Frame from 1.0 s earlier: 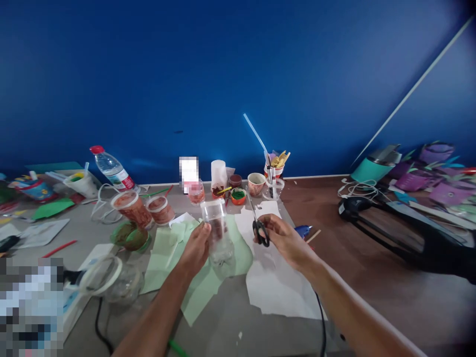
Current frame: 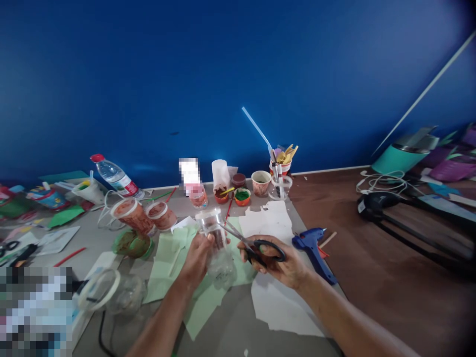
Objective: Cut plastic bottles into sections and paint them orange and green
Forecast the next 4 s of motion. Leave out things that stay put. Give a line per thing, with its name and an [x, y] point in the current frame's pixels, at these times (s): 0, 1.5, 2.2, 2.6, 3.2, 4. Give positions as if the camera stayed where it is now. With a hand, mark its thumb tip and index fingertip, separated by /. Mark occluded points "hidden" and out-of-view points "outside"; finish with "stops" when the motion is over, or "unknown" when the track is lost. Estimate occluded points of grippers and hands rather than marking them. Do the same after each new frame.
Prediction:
left hand: [214, 234]/[223, 236] [212, 233]/[215, 224] [223, 243]/[224, 238] [224, 243]/[225, 239] [224, 243]/[226, 241] [210, 235]/[208, 220]
right hand: [264, 248]/[243, 249] [262, 249]/[247, 260] [265, 241]/[251, 254] [261, 245]/[248, 256] [255, 249]/[245, 259] [268, 253]/[248, 262]

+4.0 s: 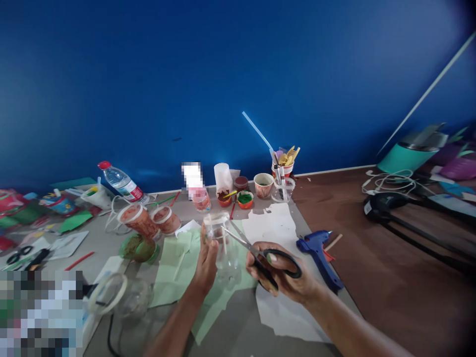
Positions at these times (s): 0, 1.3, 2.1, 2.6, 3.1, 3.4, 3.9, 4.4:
clear cut plastic bottle: [222, 248] [229, 251] [227, 250] [231, 250] [236, 254] [240, 257] [257, 261] [246, 255]
black-handled scissors: [264, 259] [262, 261] [265, 232] [259, 242] [263, 242] stops
left hand: [213, 239]/[212, 224] [228, 246]/[224, 228] [217, 239]/[214, 223] [218, 241]/[219, 227] unknown
right hand: [271, 257]/[251, 266] [259, 254]/[249, 263] [260, 234]/[253, 230] [265, 247]/[261, 228] [269, 249]/[263, 243] [256, 236]/[250, 233] [242, 256]/[243, 233] [239, 261]/[244, 235]

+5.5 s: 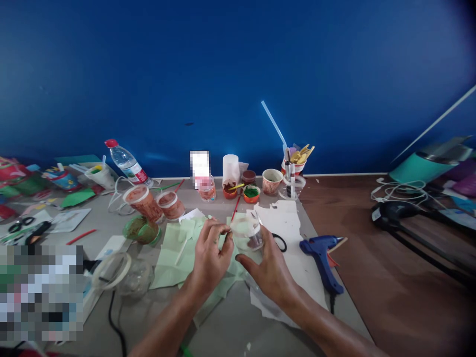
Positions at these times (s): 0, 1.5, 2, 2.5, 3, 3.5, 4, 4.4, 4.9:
clear cut plastic bottle: [249, 245] [255, 243] [250, 244] [255, 245] [252, 250] [266, 290] [293, 269] [268, 265] [273, 292]
left hand: [225, 234]/[231, 233] [222, 228]/[226, 231] [229, 234]/[226, 246] [220, 237]/[221, 250] [230, 248]/[229, 259] [233, 251]/[230, 266] [209, 235]/[206, 255] [236, 264]/[237, 255] [239, 249]/[229, 267]
right hand: [242, 254]/[251, 227] [247, 249]/[259, 225] [244, 258]/[247, 231] [291, 239]/[285, 214] [257, 265]/[255, 216] [248, 265]/[251, 234] [289, 236]/[277, 219] [255, 253]/[269, 214] [258, 266]/[255, 228]

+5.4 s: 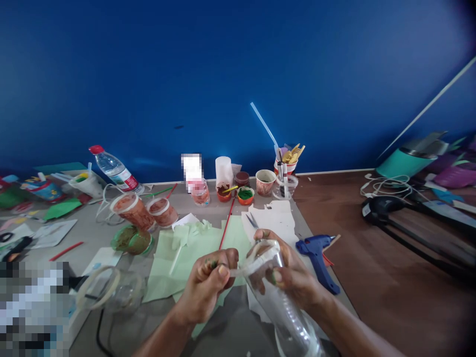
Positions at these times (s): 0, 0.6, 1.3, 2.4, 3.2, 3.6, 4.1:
clear cut plastic bottle: [280, 301] [288, 301] [243, 258] [260, 269] [260, 268] [268, 299] [247, 250]
left hand: [225, 264]/[216, 285] [223, 264]/[214, 283] [210, 239]/[214, 259] [221, 250]/[221, 244] [231, 246]/[234, 259] [232, 261]/[232, 284] [224, 250]/[226, 273]
right hand: [273, 278]/[260, 240] [285, 275]/[264, 238] [271, 236]/[266, 218] [253, 259]/[248, 237] [250, 255]/[250, 235] [265, 265]/[240, 257] [266, 257]/[279, 218]

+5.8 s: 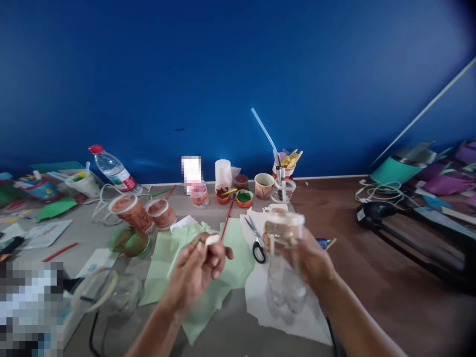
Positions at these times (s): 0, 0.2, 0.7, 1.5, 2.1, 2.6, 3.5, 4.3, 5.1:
clear cut plastic bottle: [285, 263] [268, 273] [263, 260] [257, 244] [260, 247] [252, 240] [251, 254] [249, 266] [261, 284]
left hand: [195, 242]/[204, 251] [226, 251]/[223, 234] [218, 245]/[224, 246] [221, 241]/[218, 224] [243, 262]/[241, 262] [270, 300]/[258, 294] [218, 244]/[220, 244] [228, 250]/[225, 262] [218, 264]/[214, 285]
right hand: [305, 230]/[277, 213] [260, 257]/[256, 223] unknown

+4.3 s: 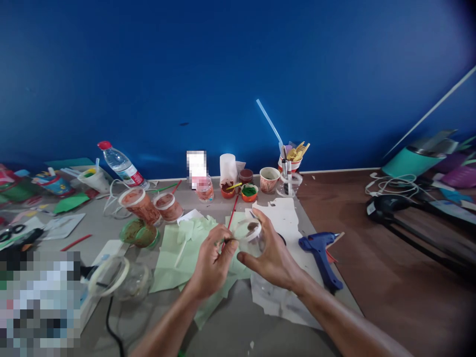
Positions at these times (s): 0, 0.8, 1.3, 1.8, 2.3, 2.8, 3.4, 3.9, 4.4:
clear cut plastic bottle: [255, 256] [268, 272] [266, 260] [264, 256] [233, 241] [248, 245] [273, 245] [263, 245] [253, 237]
left hand: [234, 240]/[232, 252] [225, 252]/[221, 272] [225, 239]/[222, 259] [199, 231]/[221, 239] [216, 229]/[211, 247] [241, 255]/[232, 275] [221, 236]/[224, 254] [272, 284]/[259, 246] [259, 260]/[243, 232]
right hand: [241, 252]/[252, 210] [257, 266]/[252, 235] [256, 260]/[251, 217] [250, 246]/[254, 206] [268, 223]/[266, 197] [236, 258]/[250, 208] [273, 227]/[262, 216] [251, 226]/[256, 212] [241, 231]/[248, 218]

